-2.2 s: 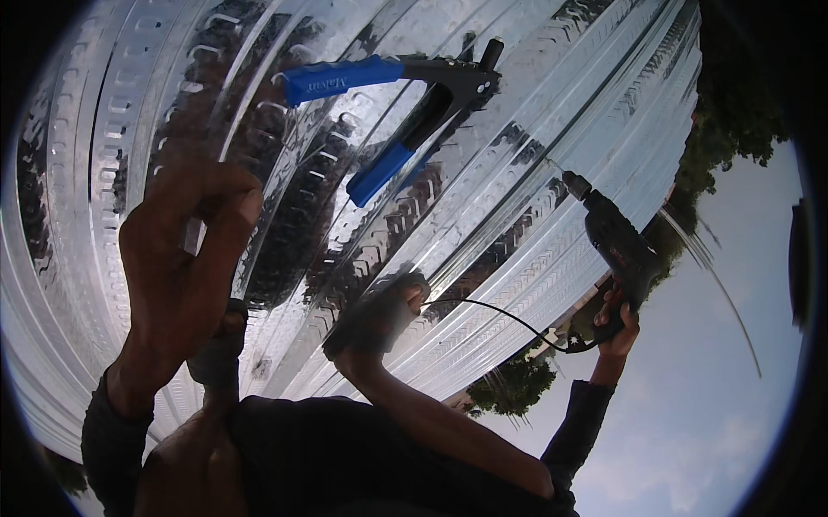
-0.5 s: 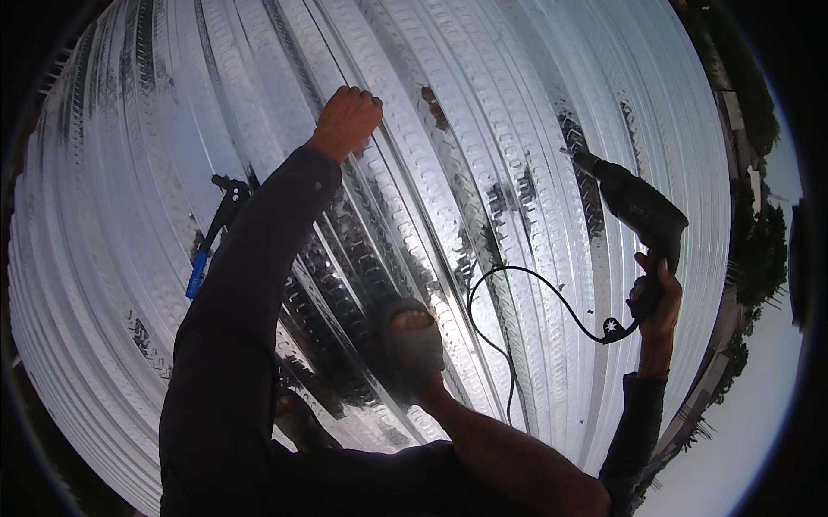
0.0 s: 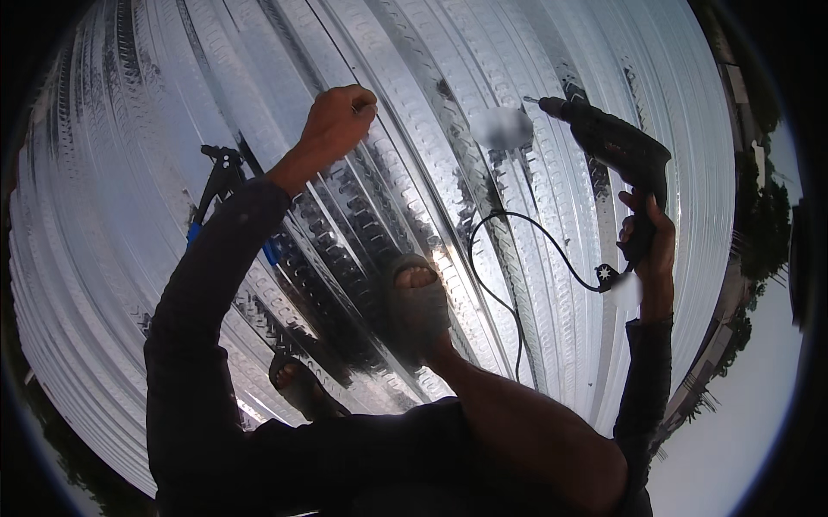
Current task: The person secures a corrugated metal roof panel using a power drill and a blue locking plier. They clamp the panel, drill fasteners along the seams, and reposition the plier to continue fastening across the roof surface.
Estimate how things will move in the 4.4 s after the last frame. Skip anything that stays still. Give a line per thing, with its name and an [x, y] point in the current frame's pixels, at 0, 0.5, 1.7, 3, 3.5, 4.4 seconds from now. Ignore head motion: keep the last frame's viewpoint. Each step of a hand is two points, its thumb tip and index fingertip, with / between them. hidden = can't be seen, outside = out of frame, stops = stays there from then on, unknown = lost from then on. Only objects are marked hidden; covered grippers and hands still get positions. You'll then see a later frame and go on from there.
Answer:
black corded power drill: [624, 147] [628, 142] [590, 147] [567, 162] stops
left hand: [371, 108]/[373, 105] [375, 358]/[380, 349] [273, 278]/[266, 266] [279, 269]/[280, 285] [287, 271]/[284, 278] [270, 265]/[274, 263]
right hand: [652, 194]/[633, 188] [672, 187]/[649, 166] [632, 186]/[607, 166] [586, 206]/[575, 195] stops

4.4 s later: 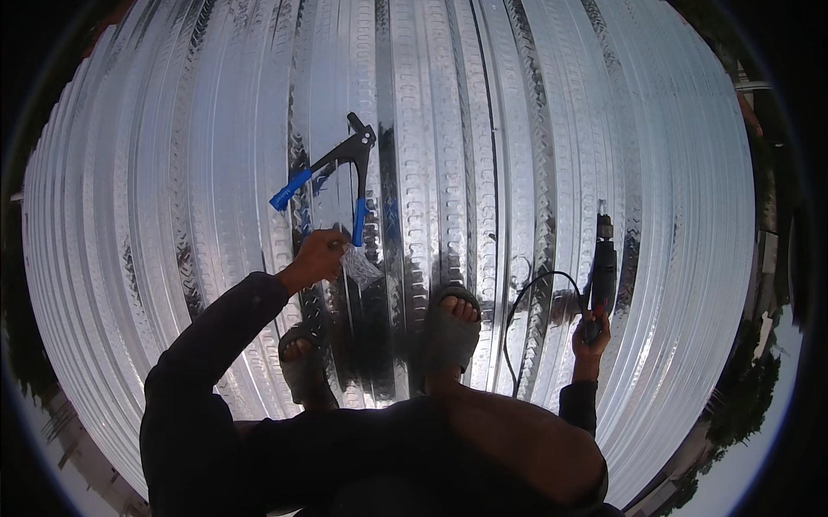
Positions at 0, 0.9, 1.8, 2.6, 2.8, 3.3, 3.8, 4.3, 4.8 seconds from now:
black corded power drill: [604, 274] [606, 274] [605, 272] [626, 278] [640, 266] [649, 240] [646, 221] [644, 207] [694, 122]
left hand: [345, 247]/[346, 248] [327, 253]/[332, 249] [318, 242]/[313, 240] [490, 241]/[491, 232] [485, 243]/[489, 238] [499, 240]/[498, 234] [468, 217]/[470, 223] [487, 122]/[487, 135] [382, 12]/[393, 16]
right hand: [603, 312]/[598, 306] [608, 312]/[601, 303] [609, 313]/[599, 307] [626, 309]/[625, 298] [639, 297]/[633, 292] [641, 283]/[646, 281] [645, 265]/[654, 249] [643, 238]/[642, 240] [718, 160]/[714, 159]

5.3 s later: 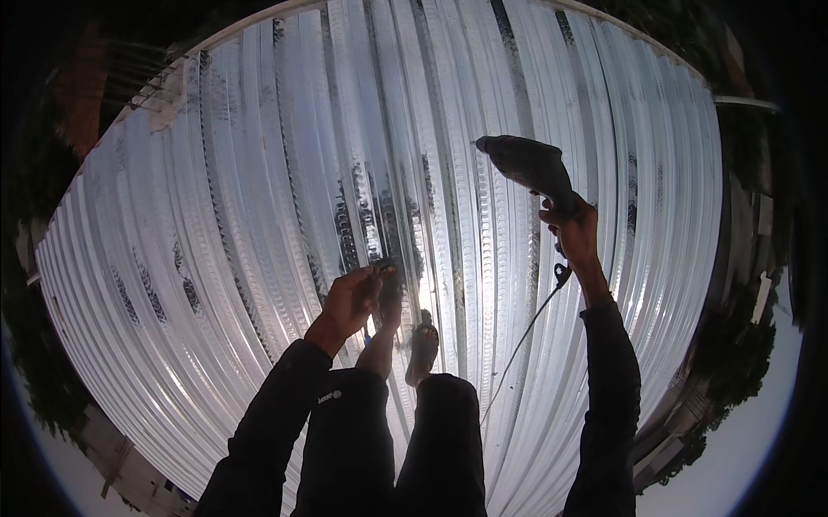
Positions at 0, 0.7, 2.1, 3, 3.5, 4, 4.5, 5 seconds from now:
black corded power drill: [530, 165] [489, 182] [477, 191] [462, 180] [439, 183] [423, 161] [416, 161] [422, 118]
left hand: [364, 268]/[374, 274] [369, 184]/[372, 187] [419, 159]/[423, 162] [433, 156]/[427, 159] [416, 144]/[415, 147] [405, 146]/[401, 146] [397, 136]/[393, 146] [435, 66]/[424, 94]
right hand: [544, 216]/[547, 201] [508, 243]/[513, 219] [513, 231]/[515, 198] [479, 223]/[488, 196] [462, 230]/[472, 201] [445, 196]/[446, 181] [428, 196]/[438, 176] [426, 182]/[439, 163]

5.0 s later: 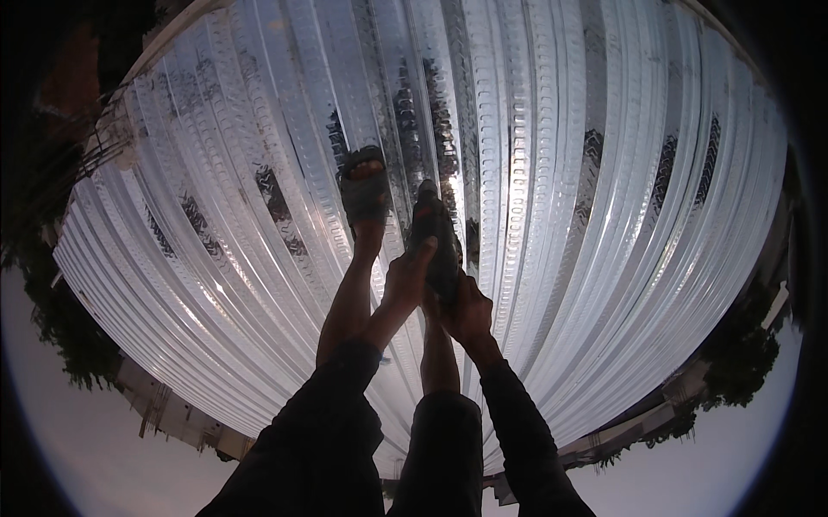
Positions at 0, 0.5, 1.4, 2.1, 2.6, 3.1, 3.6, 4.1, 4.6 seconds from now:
black corded power drill: [435, 239] [437, 229] [426, 218] [430, 217] [430, 216] [433, 215] [432, 215] stops
left hand: [453, 253]/[437, 240] [437, 235]/[437, 241] [441, 238]/[433, 235] [448, 236]/[435, 234] [450, 237]/[437, 233] [455, 232]/[439, 230] [452, 232]/[437, 231] [450, 228]/[437, 226] [448, 222]/[437, 226]
right hand: [437, 295]/[456, 267] [443, 287]/[458, 259] [432, 278]/[446, 274] [428, 282]/[453, 278] [432, 281]/[457, 274] [433, 277]/[458, 273] [433, 272]/[458, 270] stops

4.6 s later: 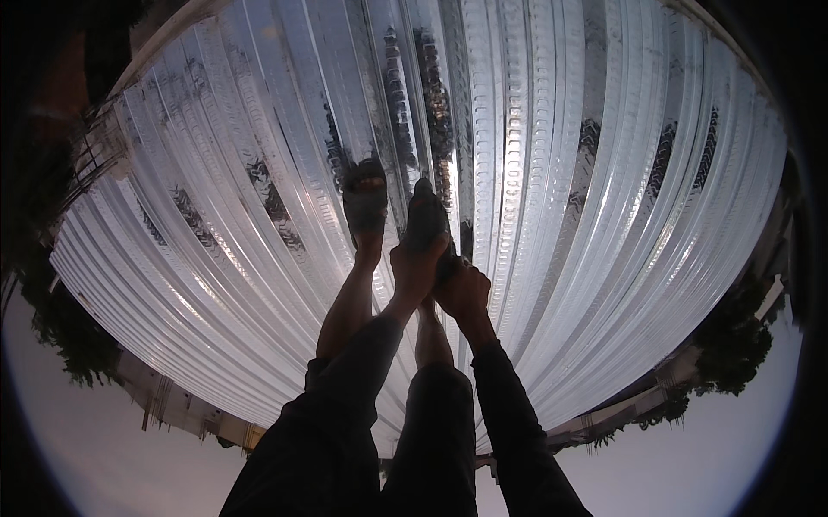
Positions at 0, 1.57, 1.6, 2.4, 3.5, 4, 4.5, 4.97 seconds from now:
black corded power drill: [426, 221] [507, 363] [506, 366] [489, 386] [516, 347] [536, 335] stops
left hand: [444, 235]/[433, 235] [366, 388]/[373, 379] [363, 389]/[369, 381] [410, 398]/[409, 385] [414, 335]/[416, 328] [433, 312]/[432, 309] [432, 301]/[431, 297] [432, 302]/[432, 299]
right hand: [427, 276]/[451, 268] [511, 389]/[521, 374] [509, 392]/[519, 376] [491, 404]/[500, 395] [506, 372]/[514, 362] [522, 354]/[525, 344] stops

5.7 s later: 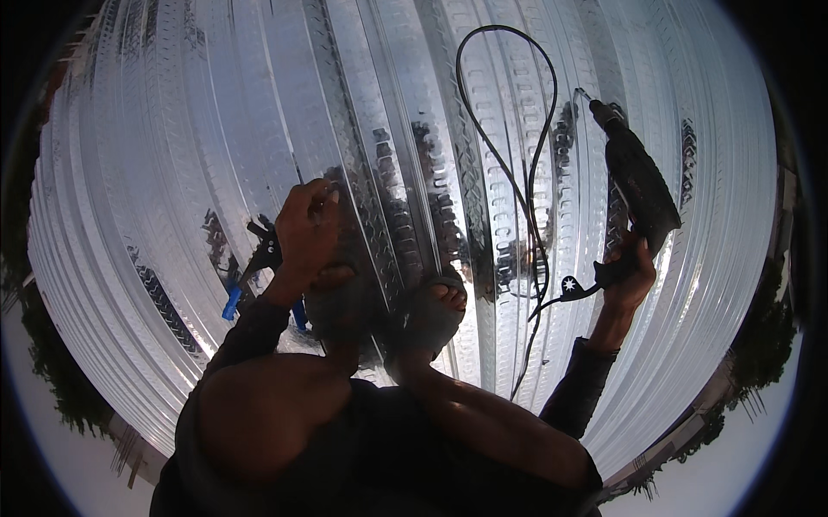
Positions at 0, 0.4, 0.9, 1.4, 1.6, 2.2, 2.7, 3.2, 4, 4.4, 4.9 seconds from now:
black corded power drill: [642, 185] [619, 179] [610, 173] [607, 179] stops
blue-handled rivet plier: [263, 256] [268, 259] [227, 218] [457, 251] [462, 250] [423, 257] [424, 255] [428, 256] [430, 257] [429, 243] [417, 252]
left hand: [337, 205]/[321, 178] [273, 264]/[248, 257] [220, 216]/[220, 215] [435, 216]/[450, 243] [419, 212]/[436, 232] [399, 194]/[406, 201] [403, 195]/[414, 203] [401, 195]/[416, 203] [401, 196]/[414, 205] [402, 221]/[422, 222] [418, 297]/[426, 300]
right hand: [647, 237]/[632, 223] [625, 231]/[620, 210] [617, 228]/[605, 219] [458, 276]/[442, 266] [467, 284]/[458, 282] [420, 292]/[425, 291] [427, 292]/[429, 288] [431, 297]/[433, 291] [437, 289]/[435, 291] [432, 266]/[431, 283] [416, 283]/[434, 269]

